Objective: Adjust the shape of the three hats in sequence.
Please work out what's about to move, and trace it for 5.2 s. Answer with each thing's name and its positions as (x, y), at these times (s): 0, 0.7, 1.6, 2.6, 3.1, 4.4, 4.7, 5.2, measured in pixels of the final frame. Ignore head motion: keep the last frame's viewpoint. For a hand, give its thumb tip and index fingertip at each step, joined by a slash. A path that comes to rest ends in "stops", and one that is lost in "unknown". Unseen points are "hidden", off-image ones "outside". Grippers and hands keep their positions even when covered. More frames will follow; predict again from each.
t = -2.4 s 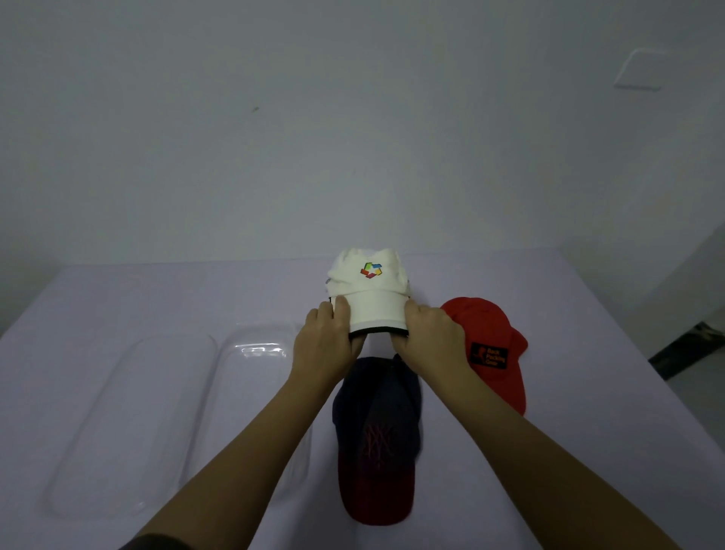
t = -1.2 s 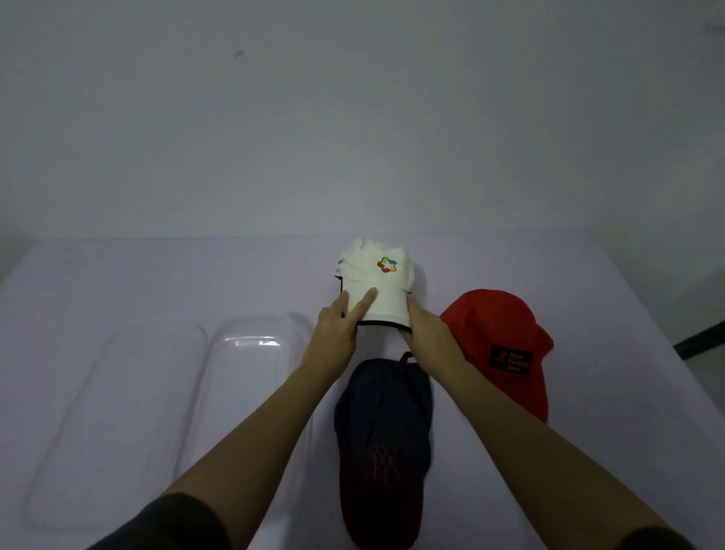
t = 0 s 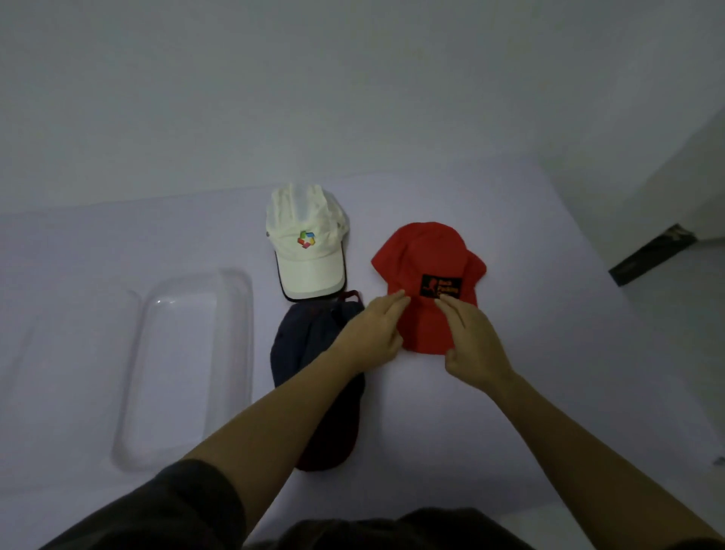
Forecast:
red cap with black patch: (431, 284) (425, 291) (437, 285) (431, 281) (432, 284) (416, 287) stops
left hand: (394, 334)/(401, 298) (403, 356)/(392, 352) (436, 334)/(414, 300) (422, 338)/(419, 310) (433, 335)/(424, 312) (410, 342)/(401, 315) (411, 338)/(399, 312) (389, 343)/(389, 326)
right hand: (459, 356)/(445, 304) (445, 372)/(450, 345) (443, 331)/(452, 303) (453, 346)/(458, 311) (463, 340)/(462, 310) (449, 358)/(455, 354) (448, 358)/(453, 355) (473, 370)/(468, 357)

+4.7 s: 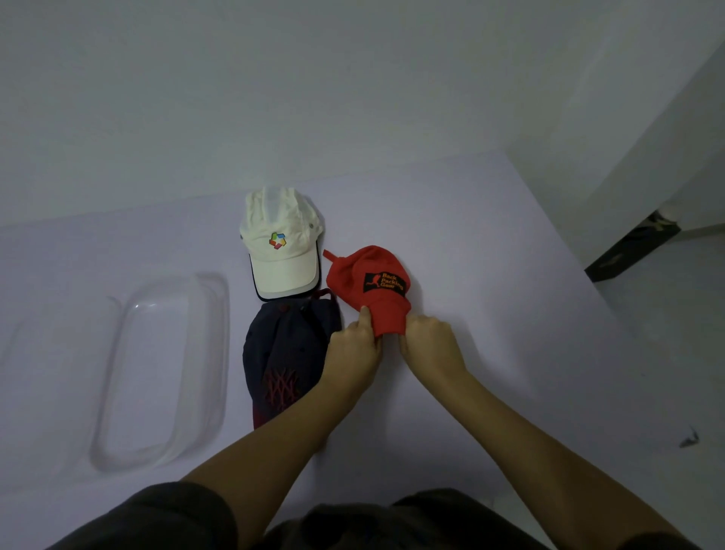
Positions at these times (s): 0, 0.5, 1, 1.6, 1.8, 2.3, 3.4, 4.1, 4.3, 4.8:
red cap with black patch: (376, 287) (380, 286) (383, 277) (391, 310) (390, 318) (396, 310) stops
navy cap with maroon brim: (289, 366) (289, 366) (289, 366) (289, 366) (289, 366) (293, 375) (278, 388) (282, 384) (278, 388) (274, 391)
left hand: (372, 329)/(362, 305) (351, 336)/(351, 319) (369, 340)/(374, 322) (367, 377)/(365, 344) (369, 389)/(367, 345) (271, 344)/(256, 301) (265, 344)/(274, 344) (266, 329)/(274, 320) (262, 332)/(271, 325) (252, 351)/(242, 359)
right hand: (410, 348)/(413, 345) (435, 360)/(429, 346) (396, 324)/(398, 315) (440, 378)/(433, 345) (452, 391)/(433, 350) (300, 382)/(316, 325) (305, 390)/(314, 360) (322, 329)/(313, 347) (319, 332)/(313, 350) (288, 322)/(294, 338)

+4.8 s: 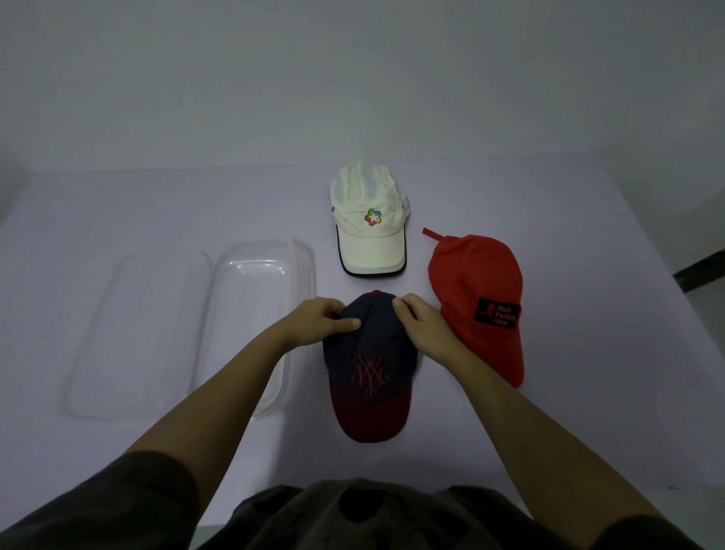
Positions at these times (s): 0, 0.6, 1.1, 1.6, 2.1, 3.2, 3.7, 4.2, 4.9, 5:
white cap with colorful logo: (370, 221) (370, 221) (370, 221) (370, 221) (372, 222) (374, 238) (381, 237) (383, 220) (365, 192) (367, 198)
left hand: (360, 323)/(349, 329) (354, 313)/(354, 316) (335, 304)/(342, 306) (352, 254)/(356, 247) (374, 223)/(358, 177) (386, 228)/(393, 202) (385, 210)/(380, 205) (377, 161)/(367, 149) (327, 183)/(353, 192) (330, 190)/(353, 202)
right hand: (394, 299)/(396, 316) (391, 303)/(390, 302) (395, 303)/(391, 300) (405, 255)/(400, 243) (379, 254)/(424, 255) (378, 256)/(416, 222) (418, 190)/(418, 185) (423, 189)/(407, 202) (413, 182)/(383, 203) (406, 190)/(386, 210)

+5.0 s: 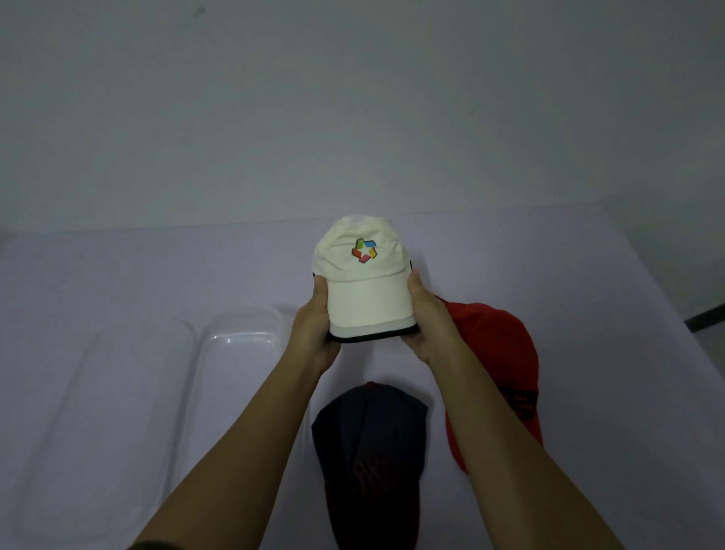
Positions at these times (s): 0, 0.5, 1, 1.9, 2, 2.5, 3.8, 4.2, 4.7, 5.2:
white cap with colorful logo: (366, 277) (367, 328) (365, 328) (362, 336) (362, 336) (362, 334) (366, 329) stops
red cap with black patch: (497, 374) (497, 374) (497, 374) (497, 374) (497, 374) (497, 374) (503, 393) (496, 403) (504, 408) (513, 420)
left hand: (325, 272)/(351, 280) (333, 321)/(341, 328) (318, 290)/(320, 268) (351, 290)/(355, 281) (351, 288)/(356, 282) (333, 296)/(337, 294) (513, 374)/(494, 310) (535, 382)/(500, 316) (532, 355)/(519, 363) (525, 351)/(506, 355)
right hand: (409, 269)/(387, 286) (400, 323)/(396, 340) (412, 291)/(405, 265) (374, 301)/(374, 294) (375, 300)/(373, 293) (380, 296)/(382, 294) (515, 451)/(550, 382) (506, 460)/(546, 381) (538, 391)/(542, 352) (545, 368)/(547, 388)

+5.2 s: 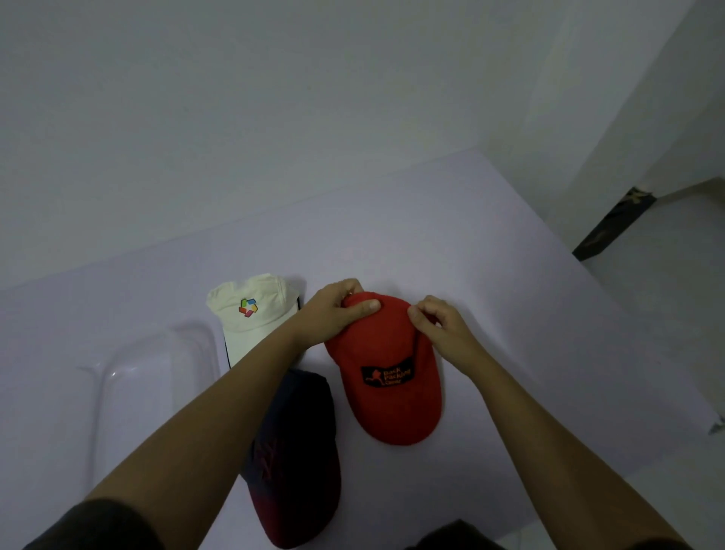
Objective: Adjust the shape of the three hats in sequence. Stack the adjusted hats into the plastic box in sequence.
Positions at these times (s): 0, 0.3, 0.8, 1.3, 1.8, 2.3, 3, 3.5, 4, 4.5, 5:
navy cap with maroon brim: (292, 456) (292, 456) (292, 456) (292, 456) (292, 456) (292, 456) (292, 456) (290, 445) (292, 448) (116, 450) (100, 477)
left hand: (379, 299)/(367, 308) (386, 299)/(387, 309) (372, 342)/(355, 323) (359, 324)/(363, 326) (352, 327)/(354, 337) (337, 326)/(353, 323) (326, 306)/(328, 294) (256, 413)/(206, 389) (249, 429)/(246, 418) (7, 452)/(28, 418) (42, 462)/(55, 439)
right hand: (407, 310)/(409, 328) (405, 304)/(393, 307) (407, 297)/(407, 308) (406, 289)/(408, 302) (395, 294)/(409, 315) (425, 310)/(429, 328) (415, 280)/(410, 269) (293, 458)/(324, 370) (278, 476)/(299, 398) (159, 472)/(204, 396) (155, 483)/(185, 441)

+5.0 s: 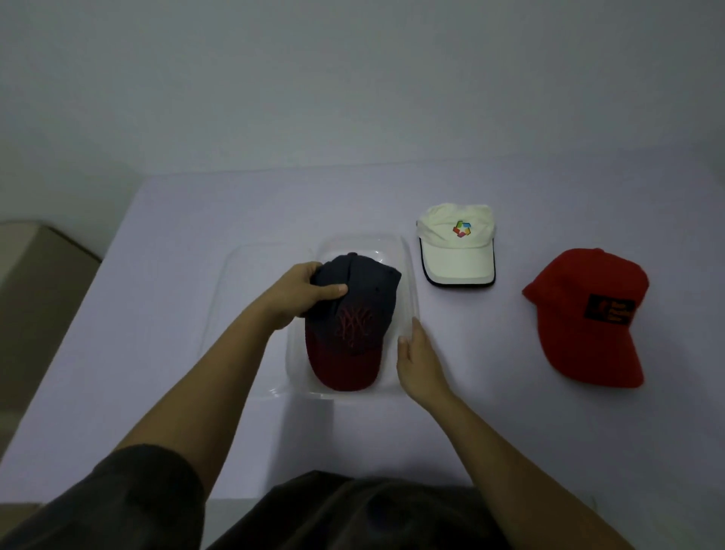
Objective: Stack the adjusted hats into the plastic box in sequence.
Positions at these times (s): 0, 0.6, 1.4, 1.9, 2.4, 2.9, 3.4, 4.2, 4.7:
red cap with black patch: (591, 313) (591, 313) (591, 313) (591, 313) (590, 316) (593, 294) (457, 185) (332, 180) (350, 243)
navy cap with maroon brim: (350, 321) (355, 329) (348, 288) (348, 288) (348, 288) (348, 288) (348, 288) (348, 288) (340, 328)
left hand: (347, 287)/(340, 278) (342, 297)/(342, 275) (458, 241)/(446, 212) (541, 223)/(522, 197) (618, 243)/(593, 256) (604, 232)/(603, 243) (450, 121)/(459, 129) (311, 120)/(316, 112) (340, 196)/(353, 191)
right hand: (402, 337)/(415, 317) (405, 339)/(412, 319) (491, 297)/(500, 289) (550, 287)/(564, 270) (566, 313)/(602, 283) (581, 304)/(626, 278) (458, 260)/(495, 224) (347, 314)/(381, 254) (341, 336)/(360, 265)

